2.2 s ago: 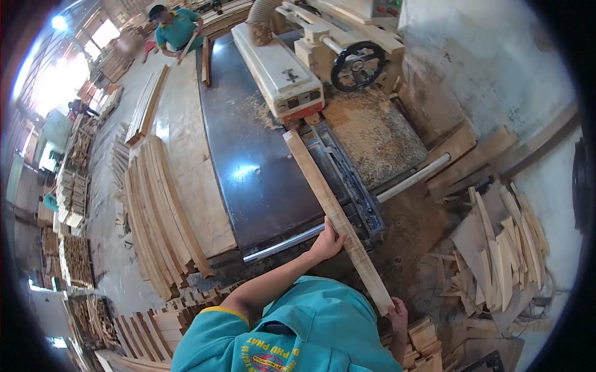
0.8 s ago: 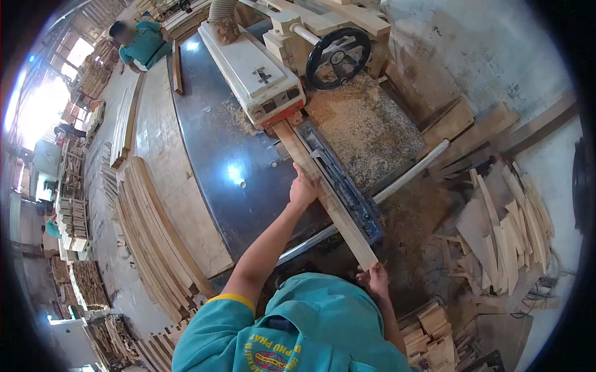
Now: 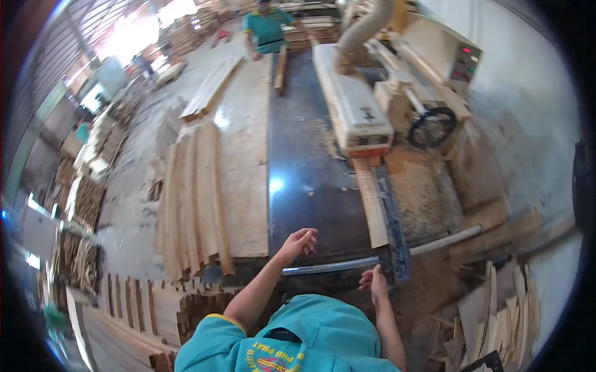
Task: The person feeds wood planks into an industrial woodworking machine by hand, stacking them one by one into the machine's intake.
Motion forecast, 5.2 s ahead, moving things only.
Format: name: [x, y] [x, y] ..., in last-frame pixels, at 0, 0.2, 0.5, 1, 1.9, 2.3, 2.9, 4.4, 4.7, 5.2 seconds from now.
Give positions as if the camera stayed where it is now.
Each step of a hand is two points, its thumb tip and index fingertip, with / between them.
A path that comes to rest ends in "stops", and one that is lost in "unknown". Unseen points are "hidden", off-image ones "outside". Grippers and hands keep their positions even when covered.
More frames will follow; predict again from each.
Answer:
light wooden plank: [217, 195] [217, 195] [217, 195] [233, 197] [284, 207] [321, 238] [386, 256] [388, 218] [387, 211] [352, 194]
left hand: [311, 233]/[317, 233] [255, 244]/[265, 245] [214, 265]/[234, 263] [247, 266]/[250, 265] [307, 265]/[307, 255] [327, 253]/[313, 242] [382, 283]/[376, 259] [376, 200]/[366, 184] [365, 197]/[355, 189] [226, 247]/[234, 251]
right hand: [380, 264]/[364, 275] [369, 270]/[354, 281] [352, 274]/[342, 286] [343, 275]/[335, 286] [346, 268]/[328, 274] [393, 311]/[380, 313] [390, 357]/[386, 354] [389, 286]/[377, 293] [388, 265]/[373, 275] [370, 271]/[358, 282]

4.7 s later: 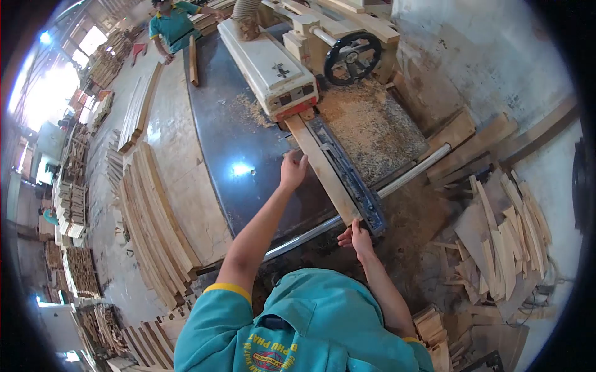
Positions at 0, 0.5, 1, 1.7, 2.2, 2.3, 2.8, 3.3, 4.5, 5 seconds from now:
light wooden plank: [322, 168] [269, 168] [269, 168] hidden hidden hidden hidden hidden hidden hidden
light wooden plank: [168, 206] [168, 206] [165, 210] [184, 196] [233, 222] [249, 224] [316, 222] [350, 206] [310, 158] [242, 165]
left hand: [306, 157]/[294, 152] [196, 259]/[206, 259] [181, 266]/[191, 263] [231, 238]/[234, 237] [295, 255]/[293, 257] [275, 238]/[269, 237] [336, 239]/[314, 221] [356, 227]/[336, 206] [308, 147]/[297, 145] [239, 214]/[241, 212]
right hand: [356, 219]/[346, 234] [339, 232]/[332, 247] [323, 239]/[320, 253] [309, 241]/[308, 251] [321, 252]/[321, 248] [342, 254]/[343, 250] [393, 297]/[391, 292] [399, 297]/[398, 290] [368, 235]/[364, 246] [336, 256]/[334, 265]

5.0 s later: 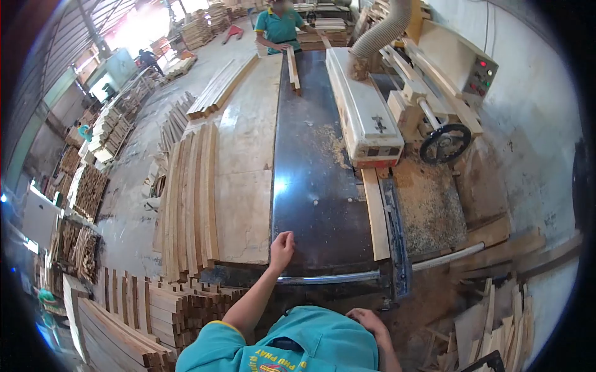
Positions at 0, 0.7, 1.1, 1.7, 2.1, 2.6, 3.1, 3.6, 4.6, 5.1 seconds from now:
light wooden plank: [210, 191] [210, 191] [210, 191] [214, 191] [234, 191] [271, 229] [327, 252] [385, 267] [393, 239] [376, 217]
left hand: [293, 234]/[294, 233] [246, 247]/[254, 247] [208, 255]/[222, 257] [218, 248]/[228, 248] [256, 247]/[255, 250] [323, 302]/[319, 292] [331, 268]/[319, 254] [378, 288]/[375, 265] [382, 233]/[371, 212] [369, 216]/[361, 204]
right hand: [357, 306]/[349, 312] [320, 316]/[322, 323] [332, 313]/[329, 319] [340, 295]/[337, 297] [325, 291]/[322, 289] [318, 288]/[321, 279] [389, 322]/[372, 322] [383, 361]/[380, 356] [391, 316]/[385, 314] [389, 286]/[371, 295]

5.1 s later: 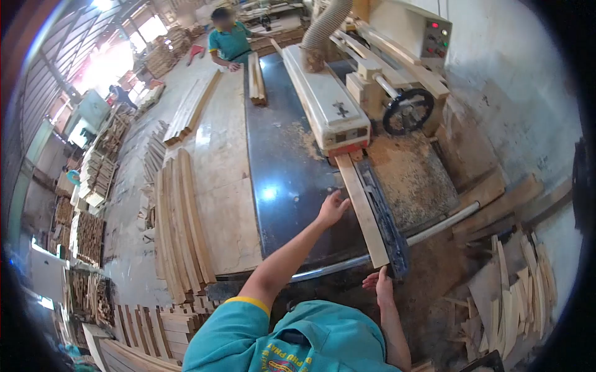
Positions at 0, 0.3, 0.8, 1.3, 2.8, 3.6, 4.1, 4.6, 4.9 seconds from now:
light wooden plank: [194, 216] [194, 216] [194, 216] [213, 208] [352, 248] [375, 244] [371, 251] [376, 247] [376, 240]
left hand: [348, 200]/[339, 191] [260, 225]/[264, 227] [198, 276]/[209, 275] [235, 261]/[240, 261] [359, 269]/[346, 248] [380, 262]/[367, 238] [369, 267]/[363, 254] [380, 263]/[373, 248] [380, 252]/[366, 233]
right hand: [385, 265]/[369, 278] [382, 283]/[371, 292] [385, 297]/[380, 302] [350, 295]/[348, 295] [411, 330]/[393, 331] [404, 337]/[396, 337] [404, 351]/[403, 349] [398, 345]/[403, 338] [398, 338]/[399, 333]

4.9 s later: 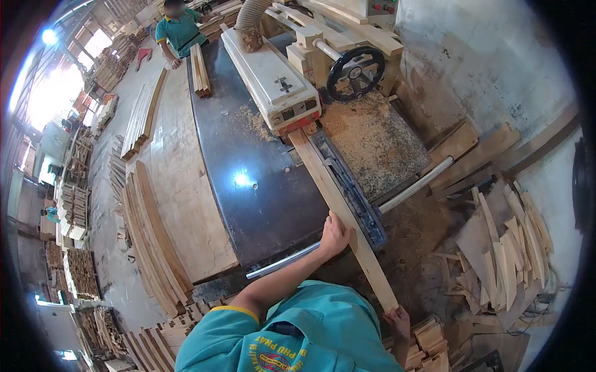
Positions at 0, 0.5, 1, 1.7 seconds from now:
light wooden plank: [345, 216] [335, 200] [323, 188] [301, 172]
left hand: [351, 228]/[332, 210] [331, 190]/[312, 174] [305, 182]/[295, 174] [177, 298]/[191, 289]
right hand: [391, 310]/[391, 304] [379, 276]/[375, 272] [358, 244]/[346, 261] [333, 239]/[324, 254]

